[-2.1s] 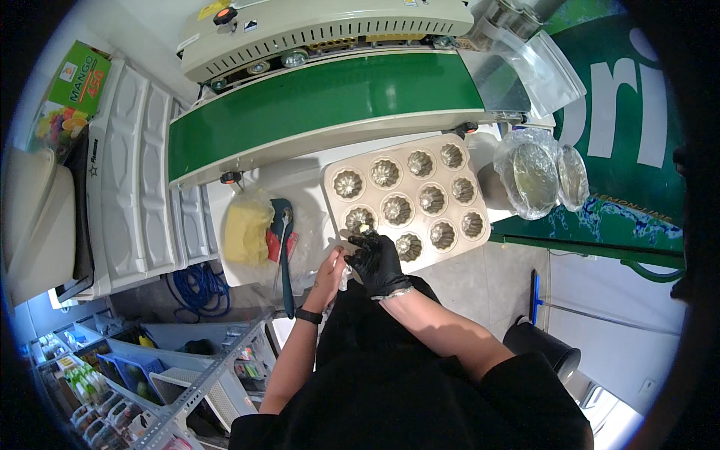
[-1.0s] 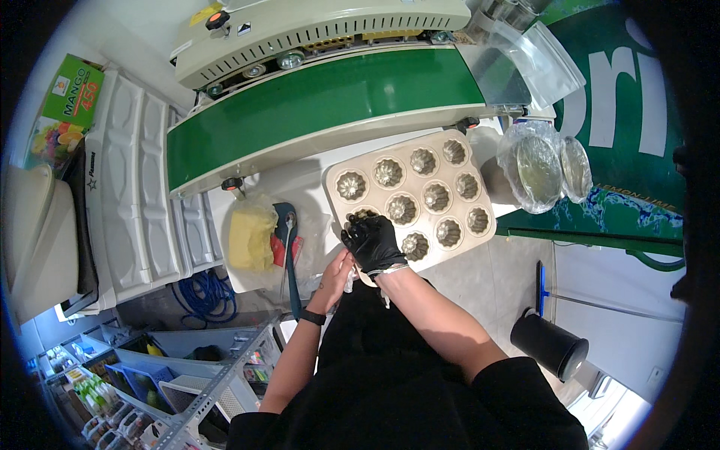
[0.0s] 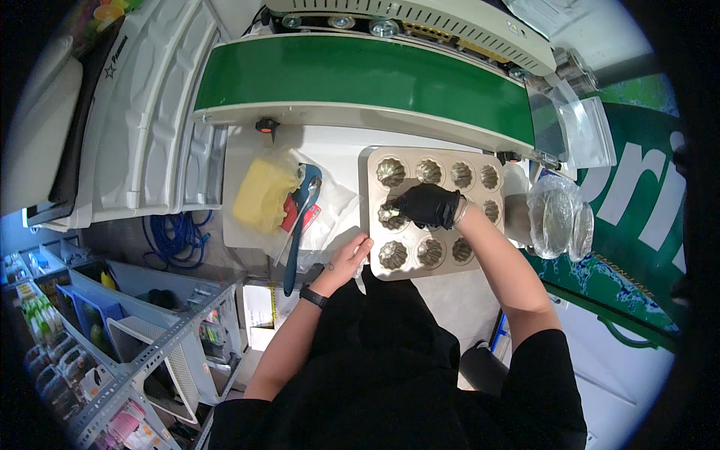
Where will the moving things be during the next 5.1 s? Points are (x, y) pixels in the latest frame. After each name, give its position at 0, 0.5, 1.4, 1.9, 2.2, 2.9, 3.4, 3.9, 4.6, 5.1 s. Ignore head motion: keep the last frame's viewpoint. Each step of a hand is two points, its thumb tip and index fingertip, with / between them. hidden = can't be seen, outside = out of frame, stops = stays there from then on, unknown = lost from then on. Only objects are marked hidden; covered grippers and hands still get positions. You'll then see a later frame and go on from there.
small pastry brush with buttery tip: (394, 207) (412, 193) (388, 212) (422, 174) (405, 207) (390, 215) (386, 210) (466, 209) (456, 226) (450, 260)
right hand: (404, 210)/(404, 215) (427, 190)/(414, 190) (396, 206)/(398, 200) (429, 161)/(418, 169) (421, 206)/(408, 206) (390, 218)/(383, 214) (391, 212)/(386, 202) (471, 221)/(464, 209) (469, 231)/(455, 224) (461, 262)/(448, 260)

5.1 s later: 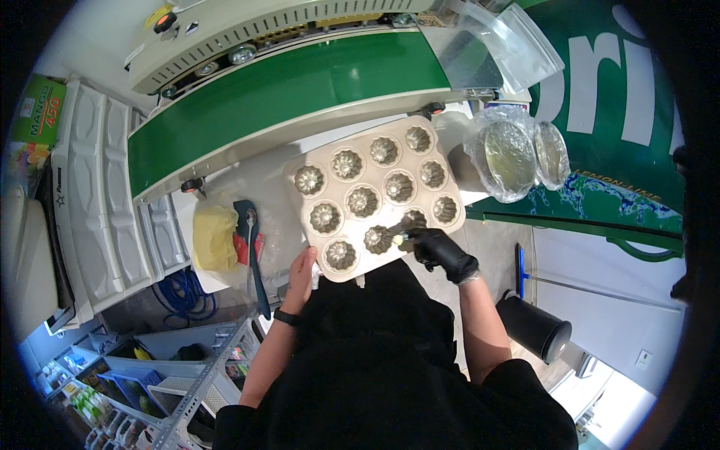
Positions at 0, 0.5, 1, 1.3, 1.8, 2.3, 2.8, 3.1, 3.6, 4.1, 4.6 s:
small pastry brush with buttery tip: (405, 238) (379, 238) (383, 235) (383, 238) (382, 237) (388, 240) (374, 242) (372, 241) (340, 180) (327, 180) (316, 180)
right hand: (417, 237)/(405, 239) (383, 242)/(382, 236) (393, 241)/(386, 233) (390, 241)/(388, 237) (383, 235)/(375, 228) (400, 245)/(392, 241) (374, 244)/(372, 239) (378, 244)/(371, 238) (351, 177)/(338, 187) (311, 186)/(314, 180) (310, 180)/(321, 183)

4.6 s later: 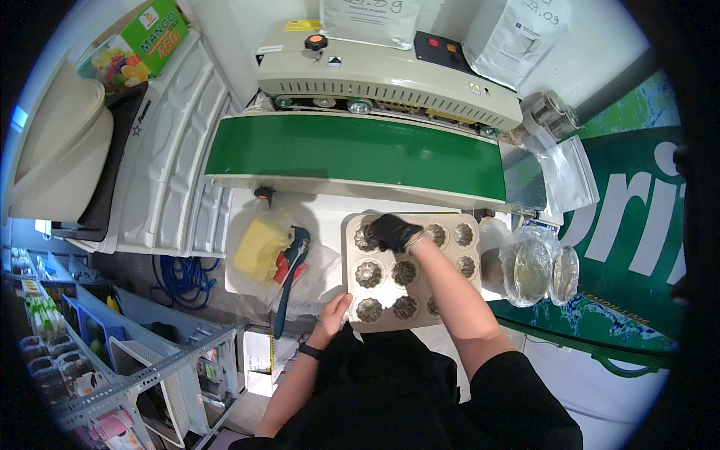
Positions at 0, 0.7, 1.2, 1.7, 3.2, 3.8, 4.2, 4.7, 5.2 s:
small pastry brush with buttery tip: (370, 237) (371, 235) (367, 236) (370, 233) (360, 229) (364, 226) (415, 216) (373, 231) (374, 233)
right hand: (366, 236)/(373, 242) (370, 226)/(364, 239) (369, 229)/(362, 241) (377, 224)/(366, 233) (367, 222)/(358, 222) (367, 227)/(355, 219) (427, 224)/(409, 212) (383, 239)/(388, 236) (386, 240)/(387, 235)

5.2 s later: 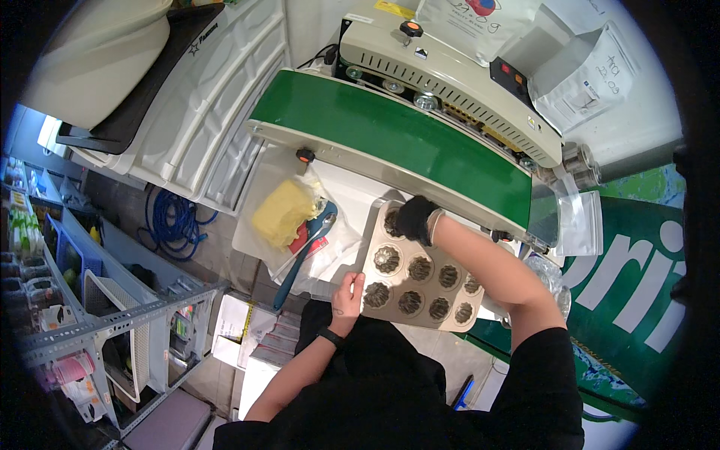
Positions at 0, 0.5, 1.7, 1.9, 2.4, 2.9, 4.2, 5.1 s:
right hand: (409, 236)/(410, 231) (412, 226)/(412, 223) (391, 225)/(394, 227) (396, 220)/(400, 231) (397, 228)/(400, 238) (392, 219)/(394, 234) (407, 217)/(398, 227) (402, 223)/(394, 222)

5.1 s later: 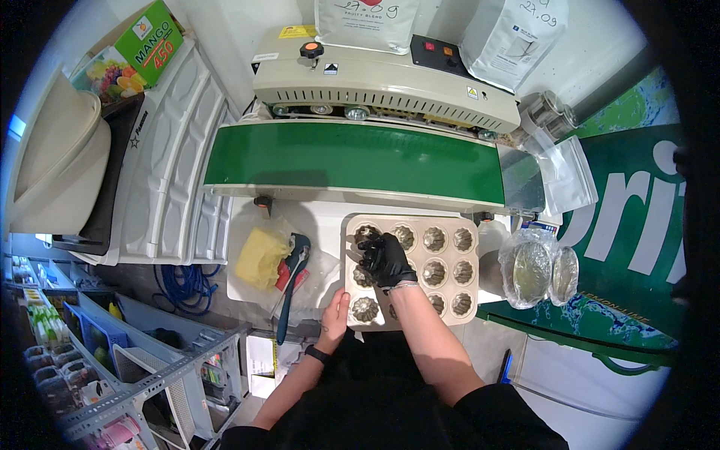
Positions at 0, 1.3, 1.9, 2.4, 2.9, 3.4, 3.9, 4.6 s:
small pastry brush with buttery tip: (369, 238) (383, 218) (372, 221) (373, 222) (379, 225) stops
right hand: (376, 230)/(367, 232) (394, 224)/(384, 219) (384, 218)/(389, 214) (379, 223)/(384, 217) (385, 220)/(384, 217) (377, 224)/(382, 218) (375, 231)/(380, 224) (381, 234)/(384, 228)

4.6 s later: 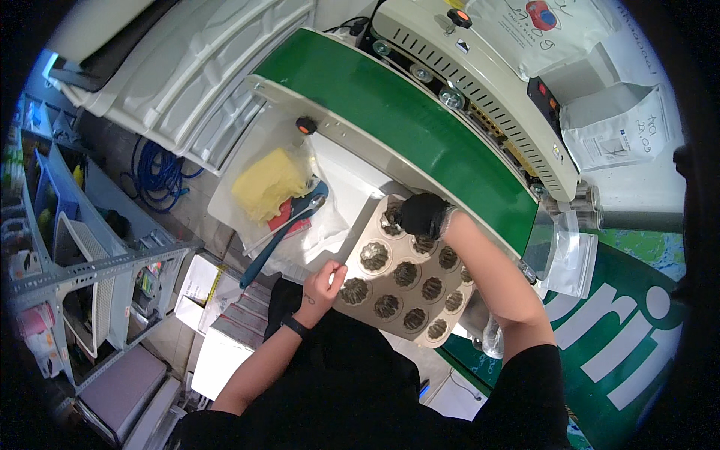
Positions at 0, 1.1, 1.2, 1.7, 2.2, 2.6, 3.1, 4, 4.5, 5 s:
small pastry brush with buttery tip: (398, 218) (384, 225) (381, 225) (391, 221) (390, 222) (395, 221) (384, 216) (397, 219) (407, 252) (412, 229)
right hand: (400, 226)/(402, 221) (387, 233)/(385, 231) (385, 232)/(383, 232) (394, 228)/(395, 228) (389, 213)/(383, 231) (407, 220)/(397, 229) (393, 210)/(381, 213) (398, 225)/(396, 220) (412, 265)/(405, 252) (414, 238)/(412, 239)

